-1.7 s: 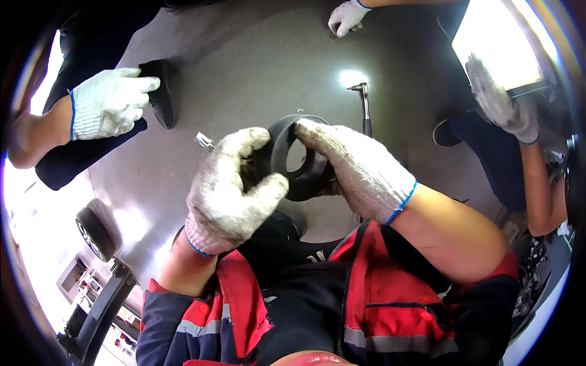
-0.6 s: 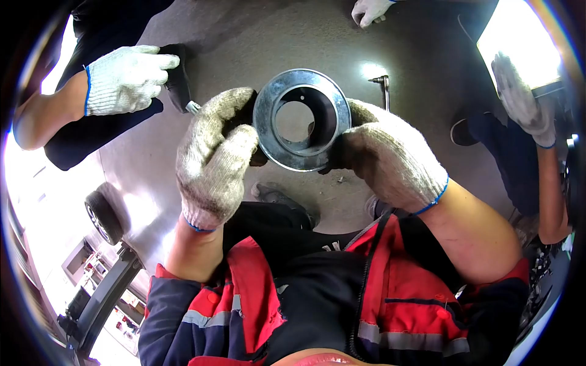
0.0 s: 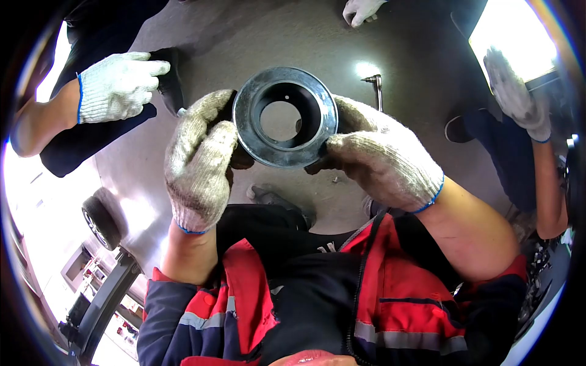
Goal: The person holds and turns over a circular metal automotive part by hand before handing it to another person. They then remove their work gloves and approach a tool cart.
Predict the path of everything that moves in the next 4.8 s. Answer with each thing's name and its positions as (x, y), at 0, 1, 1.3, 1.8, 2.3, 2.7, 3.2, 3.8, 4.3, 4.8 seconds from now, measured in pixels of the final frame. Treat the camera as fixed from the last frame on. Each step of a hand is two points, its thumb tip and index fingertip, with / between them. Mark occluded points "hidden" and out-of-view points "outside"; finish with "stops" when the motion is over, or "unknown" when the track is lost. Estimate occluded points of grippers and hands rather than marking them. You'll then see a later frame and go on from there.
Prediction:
round metal clutch coil with wire connector: (285, 117) (286, 120) (287, 118) (285, 118) (282, 118) (282, 116) (278, 116) (274, 116) stops
left hand: (220, 125)/(227, 97) (212, 138)/(221, 101) (218, 140)/(223, 102) (218, 138)/(223, 100) (215, 130)/(217, 96) (227, 126)/(224, 99) (210, 118)/(221, 95) (207, 137)/(209, 99) (208, 136)/(203, 98) (220, 146)/(211, 107)
right hand: (328, 141)/(302, 107) (326, 148)/(306, 106) (328, 147)/(309, 100) (326, 141)/(305, 97) (326, 140)/(303, 103) (325, 137)/(303, 102) (322, 135)/(304, 106) (321, 148)/(305, 97) stops

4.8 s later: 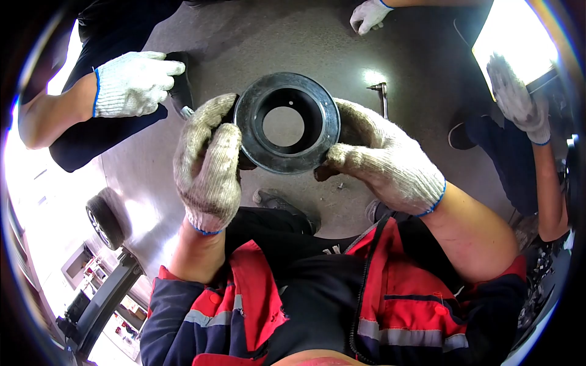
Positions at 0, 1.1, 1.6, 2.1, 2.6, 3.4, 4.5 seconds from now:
round metal clutch coil with wire connector: (287, 123) (296, 127) (310, 115) (309, 114) (302, 110) (306, 110) outside
left hand: (235, 146)/(227, 109) (290, 160)/(284, 130) (255, 112)/(307, 139) (247, 113)/(304, 139) (243, 108)/(300, 125) (265, 120)/(303, 140) (308, 130)/(316, 119)
right hand: (330, 152)/(309, 109) (339, 133)/(331, 123) (342, 124)/(328, 135) (339, 129)/(324, 133) (341, 145)/(317, 118) (339, 148)/(318, 134) (345, 159)/(341, 120)

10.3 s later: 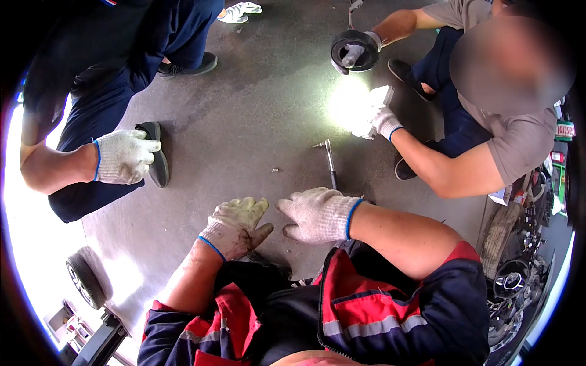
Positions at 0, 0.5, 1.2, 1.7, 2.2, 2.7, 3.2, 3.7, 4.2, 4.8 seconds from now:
right hand: (288, 231)/(291, 210) (289, 231)/(292, 211) (288, 232)/(290, 210) (289, 232)/(288, 209) (289, 226)/(288, 205) (289, 227)/(289, 206) (289, 214)/(289, 193) (341, 105)/(343, 91) (337, 109)/(339, 92) (341, 111)/(343, 102)

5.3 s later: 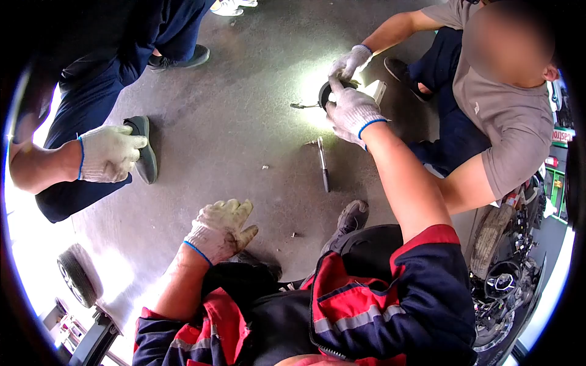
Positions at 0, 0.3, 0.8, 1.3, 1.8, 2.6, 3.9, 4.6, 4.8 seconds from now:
right hand: (335, 117)/(338, 110) (335, 113)/(332, 101) (334, 112)/(335, 95) (290, 159)/(291, 149) (299, 133)/(302, 107) (328, 96)/(349, 68) (308, 152)/(312, 143) (308, 155)/(311, 149) (309, 155)/(312, 149)

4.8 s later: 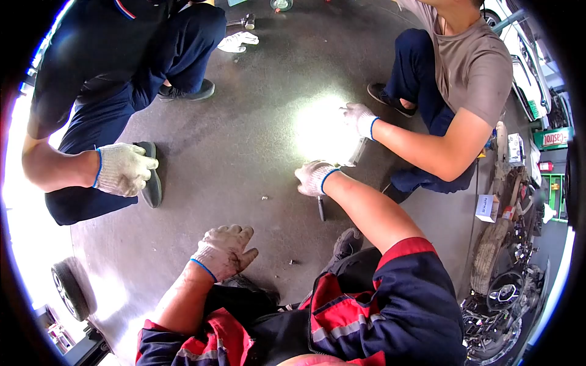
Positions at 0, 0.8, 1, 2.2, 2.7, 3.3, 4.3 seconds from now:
right hand: (305, 185)/(308, 180) (306, 190)/(309, 185) (305, 189)/(308, 185) (307, 201)/(308, 198) (305, 204)/(307, 201) (303, 207)/(306, 201) (304, 200)/(308, 197)

